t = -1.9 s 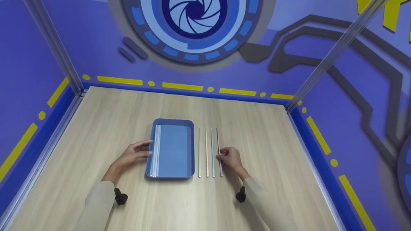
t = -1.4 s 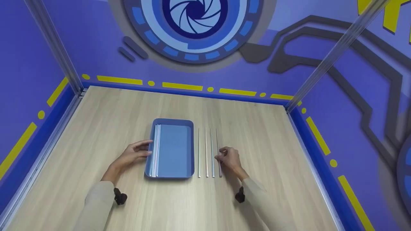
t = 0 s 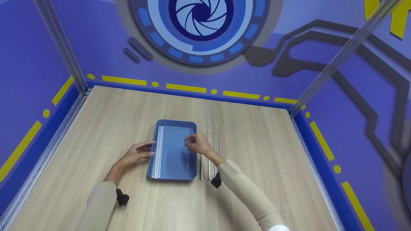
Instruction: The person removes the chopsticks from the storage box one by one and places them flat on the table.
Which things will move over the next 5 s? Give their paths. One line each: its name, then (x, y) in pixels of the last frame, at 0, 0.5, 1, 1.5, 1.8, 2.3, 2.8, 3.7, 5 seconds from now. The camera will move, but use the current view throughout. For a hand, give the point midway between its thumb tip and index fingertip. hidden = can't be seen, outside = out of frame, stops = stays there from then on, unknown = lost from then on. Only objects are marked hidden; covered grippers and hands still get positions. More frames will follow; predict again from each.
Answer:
light blue chopstick: (161, 152) (161, 152) (162, 152) (167, 150) (174, 150) (177, 150) (179, 147) (195, 144) (223, 147)
right hand: (188, 145) (168, 152) (165, 152) (170, 151) (178, 154) (179, 153) (181, 148) (197, 145) (226, 148)

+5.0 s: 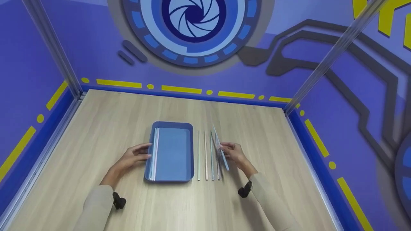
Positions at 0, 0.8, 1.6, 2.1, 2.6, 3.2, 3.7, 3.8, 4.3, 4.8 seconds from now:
light blue chopstick: (220, 147) (223, 155) stops
pink chopstick: (156, 154) (156, 154) (156, 154) (156, 154) (156, 154) (156, 154) (168, 154) (171, 155) (175, 152) (180, 150)
right hand: (223, 148) (225, 156) (224, 156) (216, 147) (181, 144) (161, 151) (169, 154) (171, 155) (176, 152) (180, 148)

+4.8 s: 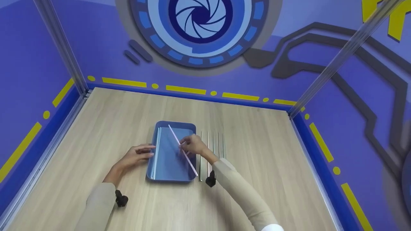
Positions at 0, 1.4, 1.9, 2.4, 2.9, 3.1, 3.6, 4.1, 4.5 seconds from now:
pink chopstick: (183, 150) (217, 148) (224, 150) (230, 153) (232, 157) stops
right hand: (183, 148) (218, 145) (225, 147) (231, 150) (233, 154) (232, 154) (232, 154) (224, 144) (202, 139)

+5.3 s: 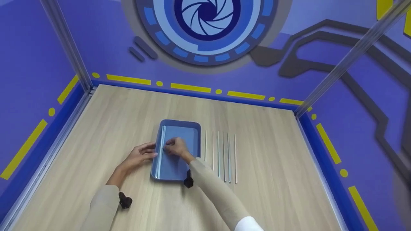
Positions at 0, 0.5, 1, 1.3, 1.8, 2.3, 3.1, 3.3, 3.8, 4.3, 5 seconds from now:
light blue chopstick: (161, 152) (162, 152) (168, 152) (177, 153) (180, 150) (184, 149) (201, 147) (205, 147) (217, 151) (232, 154) (242, 158)
right hand: (168, 148) (168, 149) (171, 150) (177, 150) (179, 148) (183, 145) (200, 141) (205, 142) (218, 145) (234, 147) (243, 155)

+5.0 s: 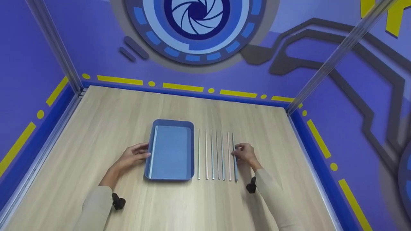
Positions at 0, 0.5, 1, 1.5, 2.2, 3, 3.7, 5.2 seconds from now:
pale green chopstick: (153, 152) (153, 152) (153, 152) (153, 152) (153, 152) (153, 152) (171, 150) (184, 144)
right hand: (236, 152) (236, 152) (231, 145) (195, 136) (161, 148) (159, 148) (170, 147) (184, 141)

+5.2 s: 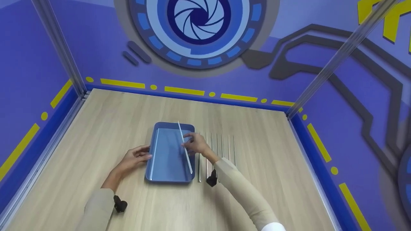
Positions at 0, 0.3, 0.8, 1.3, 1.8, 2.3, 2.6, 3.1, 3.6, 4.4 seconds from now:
pale green chopstick: (185, 147) (191, 145) (209, 143) (224, 146) (237, 152) (241, 159) stops
right hand: (185, 143) (192, 141) (210, 139) (225, 142) (238, 148) (243, 154) (243, 156) (242, 156) (240, 153) (201, 143)

